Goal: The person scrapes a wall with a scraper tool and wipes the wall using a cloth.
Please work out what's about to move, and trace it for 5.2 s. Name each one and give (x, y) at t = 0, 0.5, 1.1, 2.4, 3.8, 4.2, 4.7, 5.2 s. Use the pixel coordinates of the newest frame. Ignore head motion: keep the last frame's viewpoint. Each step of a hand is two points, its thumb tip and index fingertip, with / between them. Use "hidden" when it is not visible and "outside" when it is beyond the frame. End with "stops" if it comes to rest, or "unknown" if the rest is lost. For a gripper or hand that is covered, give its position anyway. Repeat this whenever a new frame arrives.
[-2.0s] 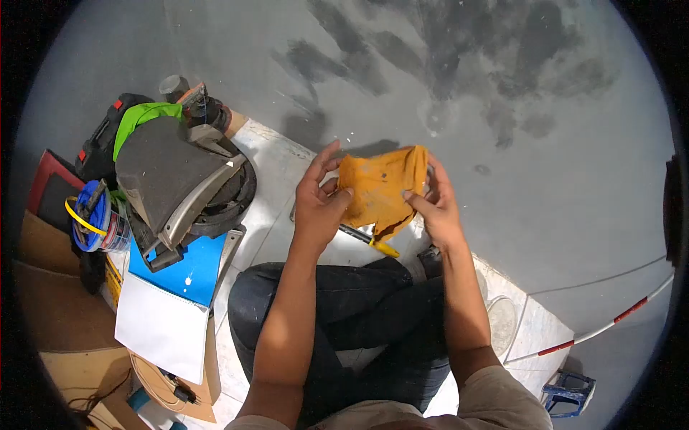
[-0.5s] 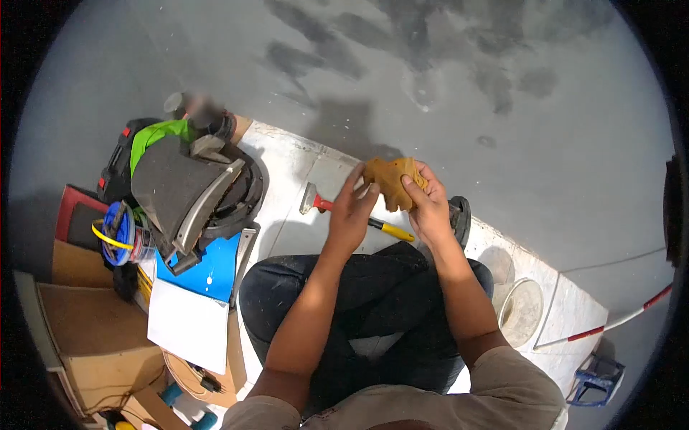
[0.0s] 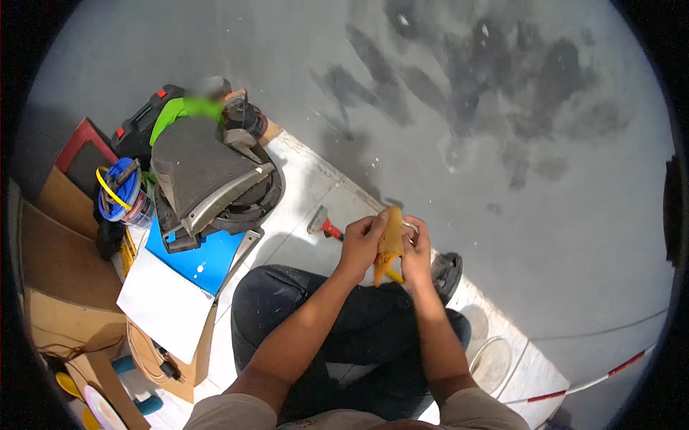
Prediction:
yellow-orange cloth: (390, 239) (389, 225) (380, 207) (308, 125) (308, 122) (312, 128) (331, 148) (321, 142)
left hand: (383, 215)/(390, 229) (384, 221)/(373, 203) (378, 220)/(372, 208) (361, 203)/(357, 199) (388, 215)/(380, 209) (393, 218)/(384, 212) (399, 226)/(391, 220) (403, 237)/(393, 228)
right hand: (400, 230)/(394, 224) (387, 235)/(390, 219) (387, 212)/(388, 201) (316, 139)/(319, 135) (318, 128)/(308, 123) (323, 135)/(315, 130) (337, 156)/(331, 150) (331, 151)/(328, 146)

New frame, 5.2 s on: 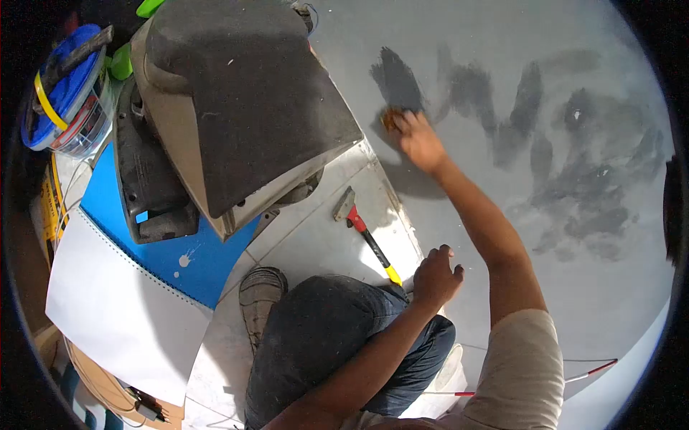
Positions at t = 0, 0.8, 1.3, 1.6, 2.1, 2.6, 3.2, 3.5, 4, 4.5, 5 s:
yellow-orange cloth: (392, 119) (396, 125) (392, 120) (395, 136) (389, 136) (389, 140) (384, 154) (390, 147) (385, 136) (394, 156) (383, 133)
left hand: (458, 267)/(447, 253) (458, 283)/(448, 267) (460, 280)/(449, 263) (459, 272)/(447, 257) (455, 273)/(442, 258) (458, 271)/(446, 256) (456, 281)/(443, 267) (457, 277)/(445, 262) (459, 278)/(447, 262) (454, 274)/(444, 260) (456, 285)/(446, 268)
right hand: (402, 137)/(397, 127) (402, 145)/(399, 138) (401, 137)/(392, 125) (403, 149)/(397, 135) (394, 151)/(387, 139) (395, 154)/(389, 146) (390, 165)/(382, 158) (396, 154)/(388, 142) (397, 153)/(387, 144) (402, 171)/(391, 162) (394, 149)/(385, 140)

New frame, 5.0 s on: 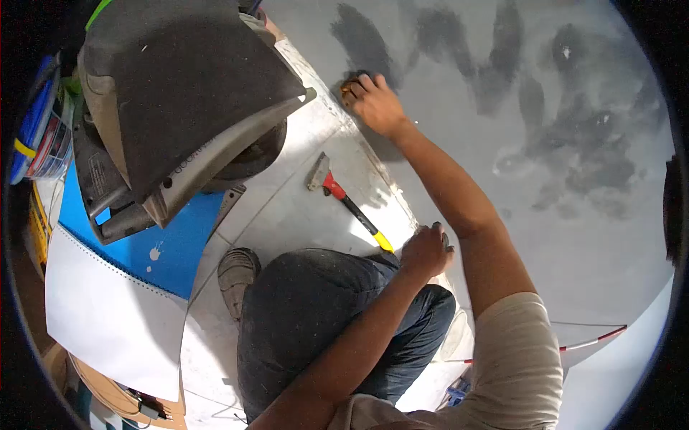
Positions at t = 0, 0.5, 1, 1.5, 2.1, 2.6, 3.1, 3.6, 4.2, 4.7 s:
yellow-orange cloth: (350, 91) (366, 105) (402, 121) (404, 137) (406, 142) (408, 152) (402, 112) (392, 80) (393, 138) (389, 134)
left hand: (450, 249)/(438, 231) (443, 250)/(430, 228) (439, 240)/(426, 227) (437, 233)/(423, 215) (443, 223)/(433, 207) (441, 223)/(432, 210) (437, 217)/(426, 204) (435, 220)/(426, 206) (436, 219)/(426, 207) (436, 212)/(422, 192)
right hand: (364, 107)/(354, 98) (372, 122)/(363, 108) (409, 146)/(400, 133) (414, 156)/(403, 139) (416, 162)/(405, 148) (418, 170)/(408, 156) (414, 135)/(404, 121) (402, 104)/(392, 90) (397, 158)/(391, 146) (396, 154)/(388, 142)

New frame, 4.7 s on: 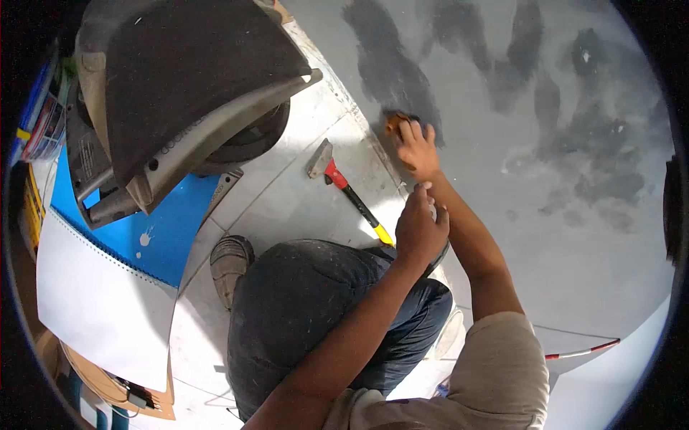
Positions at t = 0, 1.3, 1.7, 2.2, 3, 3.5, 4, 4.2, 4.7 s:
yellow-orange cloth: (396, 124) (426, 197) (434, 156) (459, 173) (455, 181) (465, 197) (464, 199) (464, 190) (469, 207)
left hand: (441, 208)/(427, 186) (433, 202)/(423, 187) (443, 158)/(430, 148) (462, 177)/(459, 169) (459, 183)/(451, 182) (466, 199)/(462, 193) (466, 200)/(461, 195) (466, 193)/(458, 191) (472, 207)/(466, 200)
right hand: (402, 145)/(395, 133) (424, 220)/(441, 198) (429, 235)/(433, 216) (447, 242)/(446, 232) (447, 235)/(445, 227) (448, 231)/(444, 225) (448, 243)/(442, 235) (453, 240)/(447, 231) (451, 230)/(447, 216)

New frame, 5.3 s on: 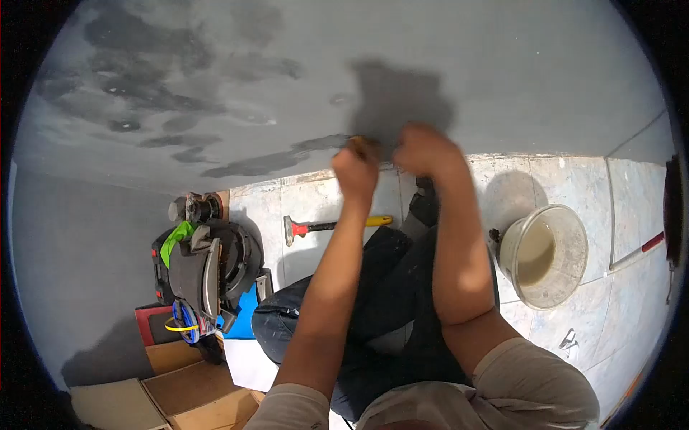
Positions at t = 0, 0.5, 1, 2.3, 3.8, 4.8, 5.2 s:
yellow-orange cloth: (358, 146) (385, 151) (364, 203) (418, 145) (387, 136) (232, 168) (261, 161)
left hand: (368, 145)/(365, 149) (393, 162)/(388, 160) (361, 244)/(357, 213) (285, 208)/(285, 195) (288, 204)/(288, 192) (259, 194)/(259, 187) (240, 201)/(243, 195)
right hand: (406, 154)/(405, 149) (440, 152)/(453, 147) (366, 202)/(366, 191) (420, 145)/(424, 142) (390, 138)/(395, 136) (244, 167)/(233, 167) (270, 165)/(256, 162)

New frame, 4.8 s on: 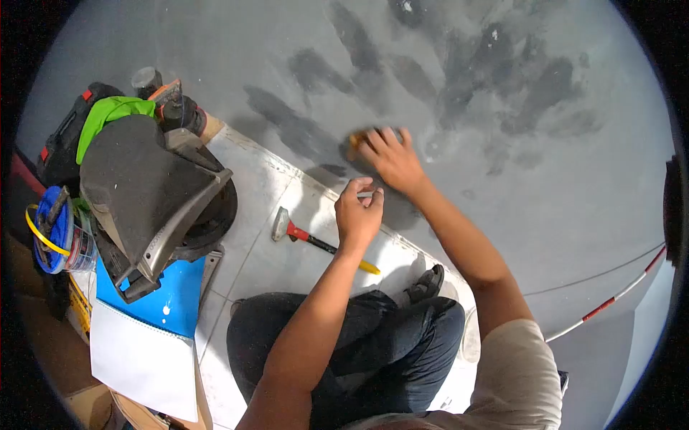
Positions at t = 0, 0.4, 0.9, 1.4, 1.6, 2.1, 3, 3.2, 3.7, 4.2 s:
yellow-orange cloth: (358, 142) (389, 167) (303, 90) (289, 95) (337, 107) (340, 57) (418, 168) (417, 154) (421, 113) (469, 247)
left hand: (378, 191)/(371, 183) (359, 180)/(353, 175) (351, 177)/(344, 173) (353, 177)/(347, 171) (348, 175)/(340, 170) (348, 176)/(341, 168) (342, 173)/(334, 168) (361, 180)/(353, 172) (357, 181)/(350, 176) (354, 187)/(352, 179)
right hand: (375, 156)/(366, 144) (390, 177)/(381, 163) (326, 113)/(313, 97) (313, 107)/(302, 99) (362, 130)/(349, 116) (364, 81)/(348, 64) (442, 182)/(429, 169) (443, 168)/(433, 155) (448, 142)/(440, 127) (472, 259)/(478, 250)

